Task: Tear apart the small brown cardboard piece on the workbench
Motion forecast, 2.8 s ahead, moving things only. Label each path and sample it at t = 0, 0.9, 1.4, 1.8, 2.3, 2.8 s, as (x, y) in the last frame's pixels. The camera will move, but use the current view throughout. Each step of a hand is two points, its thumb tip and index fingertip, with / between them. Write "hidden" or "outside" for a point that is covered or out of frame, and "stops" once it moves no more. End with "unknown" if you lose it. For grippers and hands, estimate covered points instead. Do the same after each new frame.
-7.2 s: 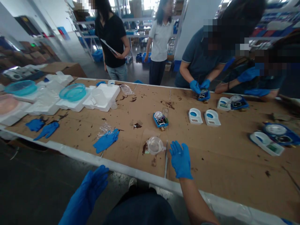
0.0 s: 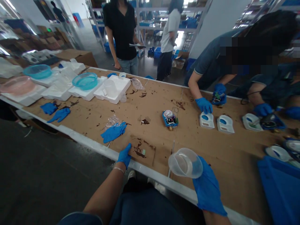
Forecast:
small stained brown cardboard piece: (142, 151) (136, 141) (136, 143) (138, 145) (138, 146) (128, 142)
clear plastic measuring cup: (185, 164) (180, 156) (181, 157) (186, 158) (184, 159) (172, 151)
left hand: (130, 144)/(128, 143) (123, 140)/(125, 140) (120, 144)/(124, 146) unknown
right hand: (193, 166)/(194, 158) (187, 157)/(187, 152) (188, 159)/(189, 153) (192, 158)/(192, 154) (191, 160)/(191, 157) (178, 152)/(178, 150)

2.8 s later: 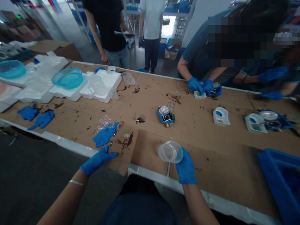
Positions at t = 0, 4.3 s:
small stained brown cardboard piece: (122, 147) (114, 144)
clear plastic measuring cup: (170, 152) (155, 149)
left hand: (117, 153)/(117, 145) (103, 153)/(111, 146)
right hand: (177, 153)/(176, 149) (123, 151)/(124, 144)

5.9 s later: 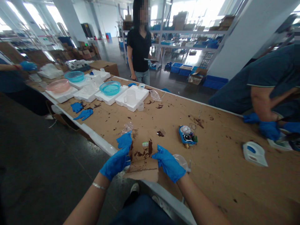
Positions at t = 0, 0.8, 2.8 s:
left hand: (129, 149)/(134, 147) (139, 155)/(139, 146) (145, 148)/(142, 138)

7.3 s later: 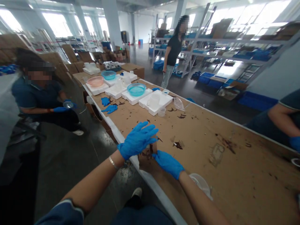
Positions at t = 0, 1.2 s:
left hand: (151, 140)/(156, 132) (153, 147)/(158, 141)

